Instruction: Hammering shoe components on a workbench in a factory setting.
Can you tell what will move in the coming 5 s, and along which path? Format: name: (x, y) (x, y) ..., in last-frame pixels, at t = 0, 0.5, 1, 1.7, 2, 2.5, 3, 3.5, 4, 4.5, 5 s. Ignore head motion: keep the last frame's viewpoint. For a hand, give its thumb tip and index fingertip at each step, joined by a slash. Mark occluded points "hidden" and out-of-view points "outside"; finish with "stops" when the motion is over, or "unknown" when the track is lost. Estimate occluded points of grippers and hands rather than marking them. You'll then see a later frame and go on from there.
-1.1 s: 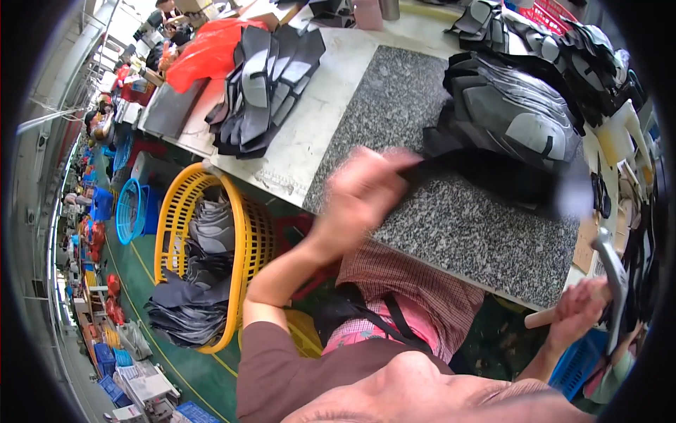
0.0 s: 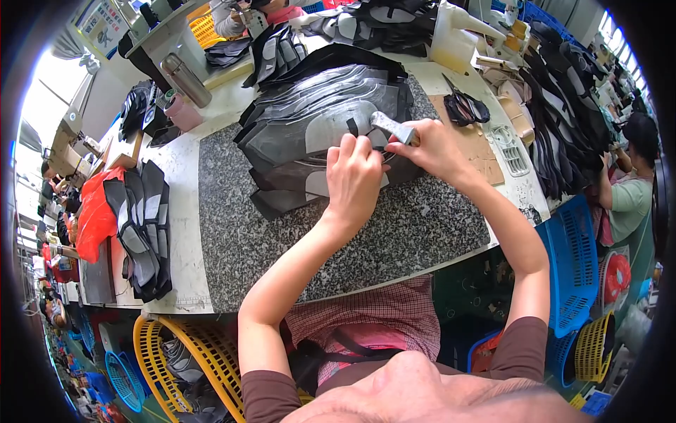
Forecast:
metal hammer with wooden handle: (395, 130) (387, 133) (447, 122) (453, 265) (441, 270) (433, 268) (448, 256) (437, 262) (419, 279) (415, 272) (448, 236)
black and gray shoe upper piece: hidden (379, 226) (296, 302) (367, 286) (366, 290) (363, 293) (362, 296) (367, 297) (368, 298) (364, 299) (379, 286)
black and gray shoe upper piece: (322, 174) (352, 173) stops
left hand: (386, 169)/(376, 165) (362, 228)/(362, 217) (286, 292)/(290, 273) (382, 270)/(396, 250) (395, 262)/(399, 248) (386, 266)/(398, 254) (387, 269)/(390, 261) (382, 271)/(392, 260) (376, 276)/(381, 267) (366, 285)/(368, 276) (376, 267)/(380, 262)
right hand: (392, 147)/(397, 138) (394, 143)/(403, 139) (428, 145)/(421, 147) (451, 278)/(452, 276) (440, 282)/(442, 274) (442, 272)/(439, 266) (444, 275)/(442, 266) (431, 275)/(432, 268) (427, 285)/(428, 274) (422, 286)/(421, 277) (439, 255)/(440, 251)

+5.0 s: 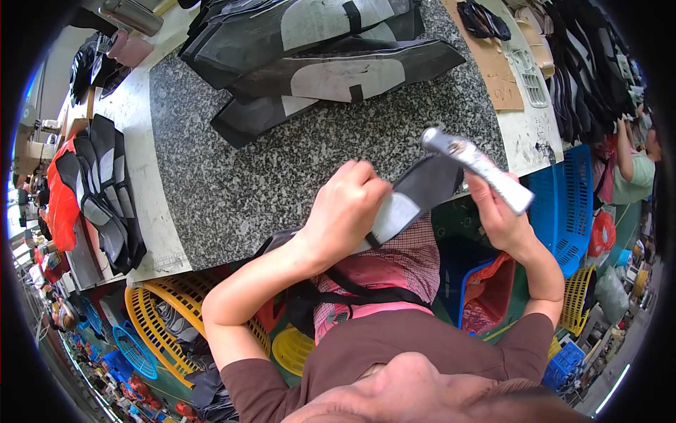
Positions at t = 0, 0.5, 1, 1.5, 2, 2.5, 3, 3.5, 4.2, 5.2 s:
metal hammer with wooden handle: (473, 165) (452, 167) (451, 190) (427, 187) (434, 198) (438, 171) (441, 171) (411, 212) (400, 218) (395, 215)
black and gray shoe upper piece: (386, 220) (403, 199) (405, 206) (393, 213) (391, 215) (425, 176) (420, 175) (429, 170) (421, 173) (411, 170)
left hand: (382, 196)/(386, 190) (377, 200)/(383, 190) (372, 208)/(385, 193) (367, 217)/(366, 209) (352, 232)/(355, 220) (385, 190)/(382, 184) (370, 208)/(375, 188) (357, 218)/(363, 200) (344, 224)/(344, 213) (343, 230)/(339, 224)
right hand: (461, 188)/(462, 182) (454, 180)/(455, 174) (441, 205)/(439, 193) (429, 205)/(422, 198) (425, 227)/(418, 210) (438, 186)/(434, 176) (443, 199)/(438, 182) (420, 224)/(421, 206) (405, 227)/(409, 217) (395, 229)/(394, 218)

